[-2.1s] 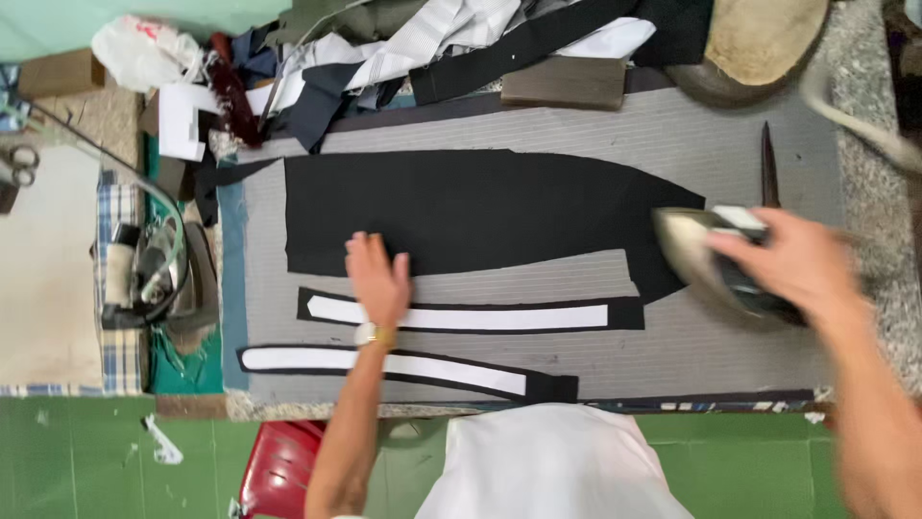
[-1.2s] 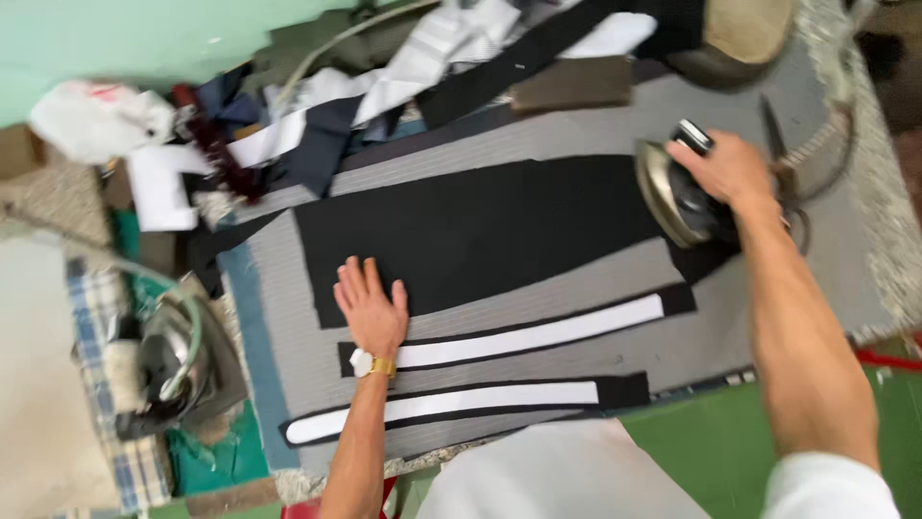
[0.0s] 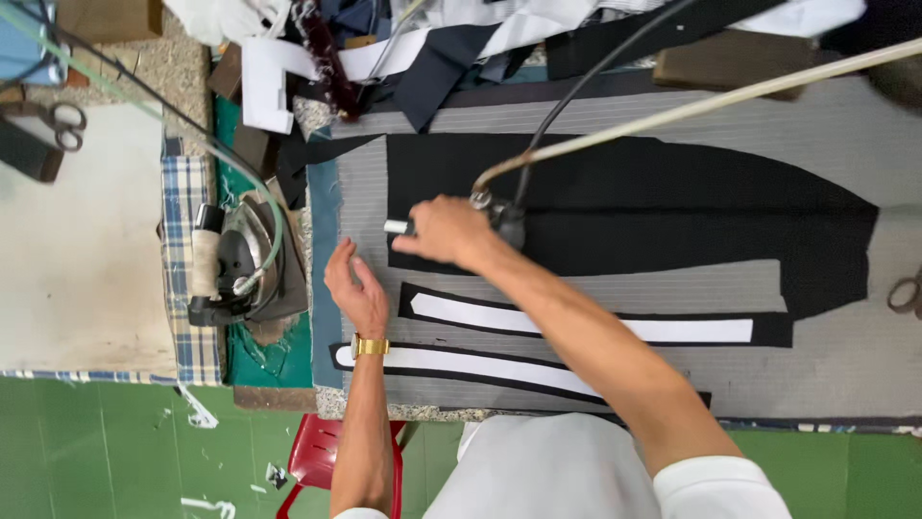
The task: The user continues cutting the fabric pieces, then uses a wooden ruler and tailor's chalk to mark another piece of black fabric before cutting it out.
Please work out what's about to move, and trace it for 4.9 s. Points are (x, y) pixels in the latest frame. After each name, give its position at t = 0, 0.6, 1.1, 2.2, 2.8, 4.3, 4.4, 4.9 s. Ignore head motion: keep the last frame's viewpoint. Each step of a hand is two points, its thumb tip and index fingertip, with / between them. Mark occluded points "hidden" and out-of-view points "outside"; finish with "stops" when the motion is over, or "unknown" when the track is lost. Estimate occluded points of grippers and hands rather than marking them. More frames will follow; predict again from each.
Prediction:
steam iron with cream hose: (468, 231) (663, 236) (801, 238) (466, 209) (800, 238) hidden hidden hidden
black strip with pointed white interfacing: (605, 327) (605, 327) (605, 327) (605, 327) (605, 327) (605, 327) (605, 327) (580, 333)
left hand: (356, 260)/(354, 243) (438, 256)/(428, 246) (440, 259)/(432, 247) (465, 308)/(466, 297) (593, 330)/(599, 324) (545, 380)/(546, 372) (516, 385)/(514, 378) (411, 316)/(391, 312)
right hand: (386, 243)/(419, 233) (604, 190)/(613, 205) (792, 186)/(807, 206) (397, 194)/(422, 194) (786, 182)/(787, 198) outside outside (730, 338)/(736, 314)

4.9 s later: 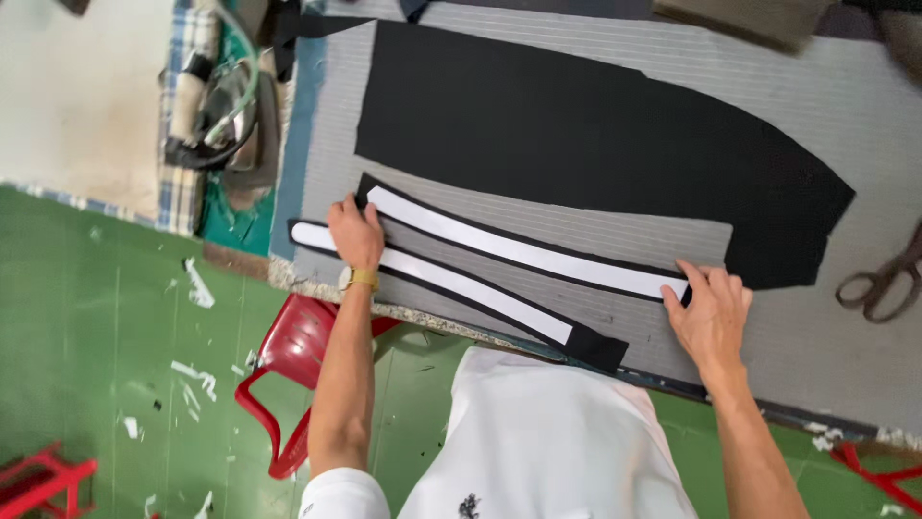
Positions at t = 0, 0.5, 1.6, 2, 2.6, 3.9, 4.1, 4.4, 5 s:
large tailor's scissors: (896, 274) (896, 274) (896, 274) (896, 274) outside (710, 319) (709, 306) (719, 289) (716, 290)
black strip with pointed white interfacing: (526, 255) (538, 221) (549, 181) (544, 184) (528, 178) stops
left hand: (373, 203)/(354, 194) (358, 180)/(355, 182) (359, 138)/(352, 132) (362, 142)/(352, 132) (475, 185)/(475, 155) (547, 229)/(552, 195) stops
right hand: (669, 292)/(682, 269) (710, 268)/(722, 261) (732, 197)/(747, 186) (735, 204)/(756, 190) (865, 284)/(889, 270) (699, 355)/(682, 357) (692, 339)/(686, 328) (703, 318)/(698, 310) (697, 320)/(695, 315)

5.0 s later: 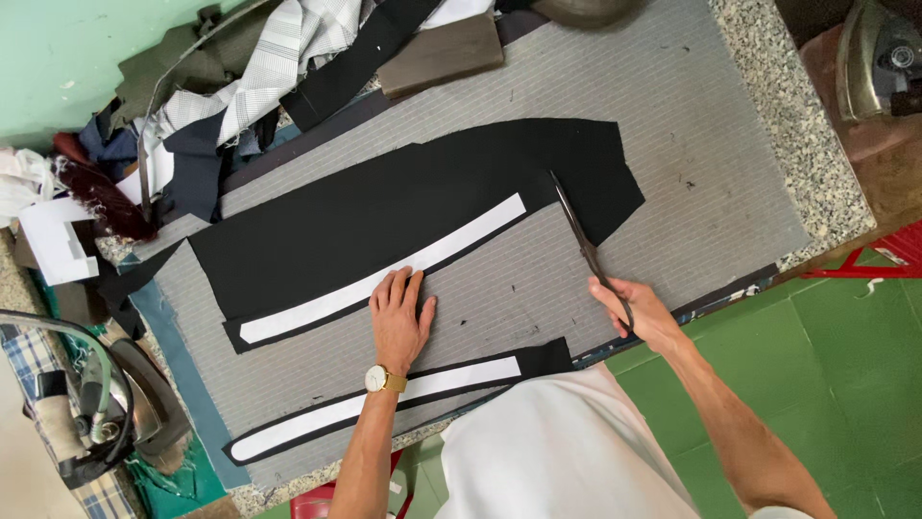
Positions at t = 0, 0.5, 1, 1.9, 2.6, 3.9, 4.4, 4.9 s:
large tailor's scissors: (589, 255) (588, 243) (603, 239) (635, 135) (626, 119) (568, 145) (537, 163) (509, 179)
left hand: (433, 297)/(421, 273) (432, 297)/(421, 273) (445, 290)/(428, 270) (600, 221)/(571, 198) (598, 220)/(570, 198) (597, 222)/(567, 196) stops
right hand: (594, 287)/(594, 281) (587, 271)/(589, 270) (622, 265)/(617, 279) (677, 133)/(662, 146) (669, 111)/(655, 120) (603, 144)/(597, 149) (569, 162)/(566, 162) (542, 182)/(536, 170)

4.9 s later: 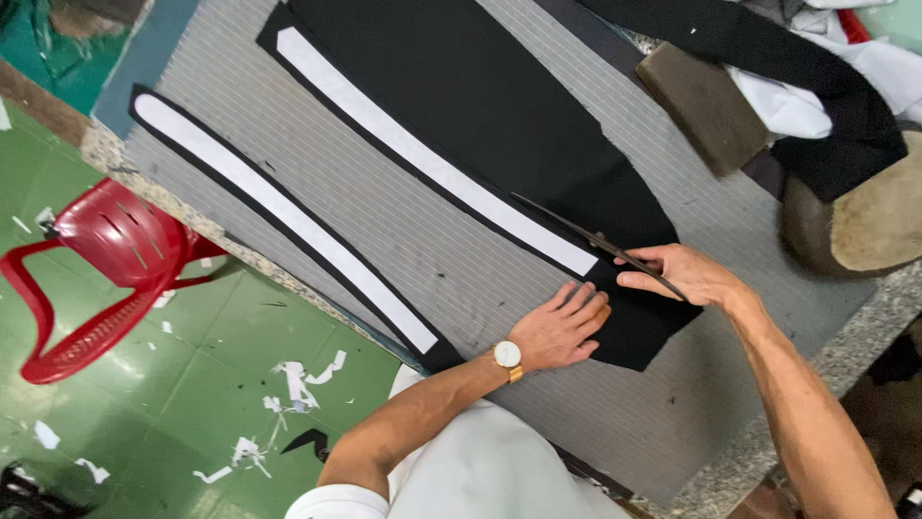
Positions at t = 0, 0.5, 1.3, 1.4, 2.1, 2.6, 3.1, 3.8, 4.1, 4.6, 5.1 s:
large tailor's scissors: (601, 242) (570, 229) (527, 205) (526, 204) (487, 177) (453, 151) (410, 122) (355, 76) (344, 70) (686, 344) (727, 378)
black strip with pointed white interfacing: (432, 167) (432, 167) (432, 167) (432, 167) (432, 167) (432, 167) (432, 167) (432, 167) (432, 167) (452, 193) (452, 176)
left hand: (598, 343)/(611, 308) (588, 356)/(598, 318) (366, 162)/(361, 114) (366, 161)/(361, 114) (363, 161)/(358, 115) (362, 160)/(358, 114) (360, 159)/(357, 113) (358, 158)/(353, 111) (358, 160)/(354, 114) (316, 66)/(262, 20) (294, 65)/(273, 65)
right hand: (618, 280)/(620, 262) (582, 266)/(590, 251) (539, 247)/(548, 235) (537, 243)/(548, 234) (502, 214)/(513, 207) (466, 194)/(482, 194) (423, 166)/(442, 168) (369, 122)/(392, 133) (361, 123)/(379, 117) (643, 362)/(648, 373) (679, 389)/(689, 407)

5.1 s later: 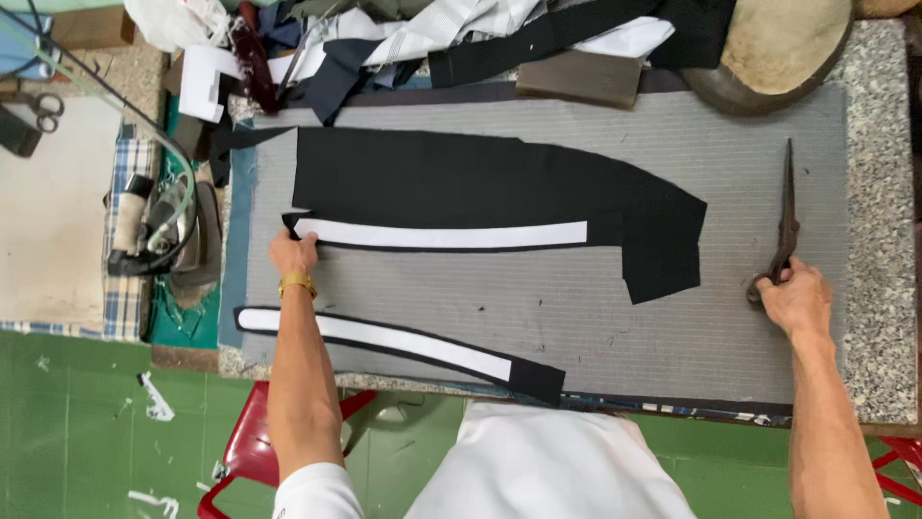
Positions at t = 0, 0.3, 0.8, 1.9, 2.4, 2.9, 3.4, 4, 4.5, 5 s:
large tailor's scissors: (787, 238) (734, 243) stops
black strip with pointed white interfacing: (454, 236) (448, 236) (455, 240) (433, 286) stops
black strip with rounded white interfacing: (401, 340) (401, 340) (401, 340) (407, 343) (403, 343) (460, 250) (432, 251) (434, 194) (462, 204) (455, 206)
left hand: (314, 233)/(303, 241) (306, 235)/(298, 240) (309, 239)/(300, 232) (295, 329)/(284, 305) (282, 336)/(277, 323) (334, 305)/(340, 295) (406, 294)/(420, 270) (310, 170)/(304, 173) (315, 188)/(318, 200) (308, 197)/(303, 210)
right hand: (757, 278)/(780, 287) (668, 259)/(670, 253) (595, 234)/(609, 230) (539, 380)/(548, 365) (533, 380)/(540, 375) (601, 205)/(618, 196) (404, 348)/(439, 369) (582, 223)/(589, 227) (596, 199)/(602, 208) (608, 200)/(612, 201)

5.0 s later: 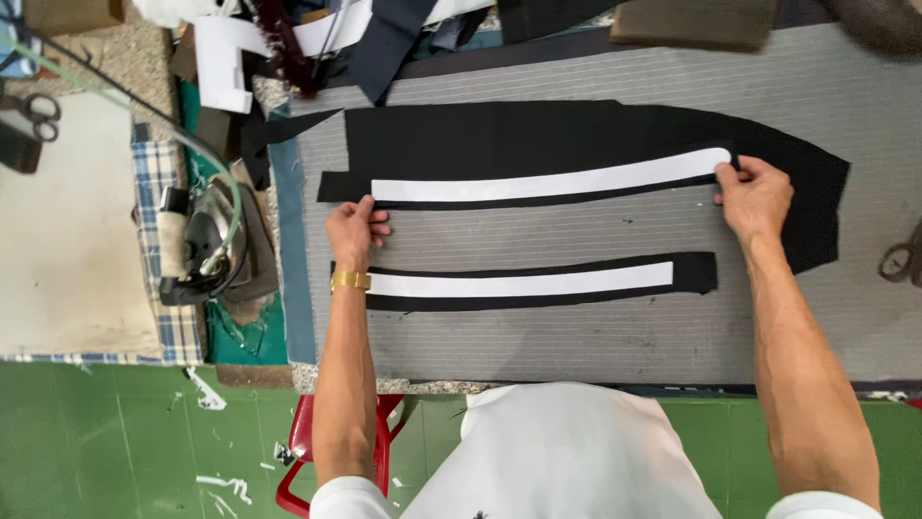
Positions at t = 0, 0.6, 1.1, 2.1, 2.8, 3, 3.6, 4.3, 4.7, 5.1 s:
large tailor's scissors: (905, 259) (905, 259) (905, 259) outside (769, 270) (770, 255) (783, 233) outside outside outside
small black fabric offcut: hidden hidden hidden hidden hidden hidden (884, 227) (884, 227) (900, 217) (859, 237)
left hand: (370, 196)/(367, 212) (379, 199)/(375, 211) (380, 199)/(377, 212) (596, 228)/(590, 190) (594, 229)/(585, 190) (594, 228)/(586, 190) (596, 229)/(587, 190) (617, 237)/(610, 200) (873, 291)/(858, 251) (776, 213)/(757, 180)
right hand: (721, 164)/(723, 164) (741, 169)/(746, 165) (783, 158)/(797, 150) (891, 270)/outside (737, 304)/(718, 318) (730, 280)/(718, 278) (739, 259)/(726, 264) (881, 341)/(851, 339) outside outside

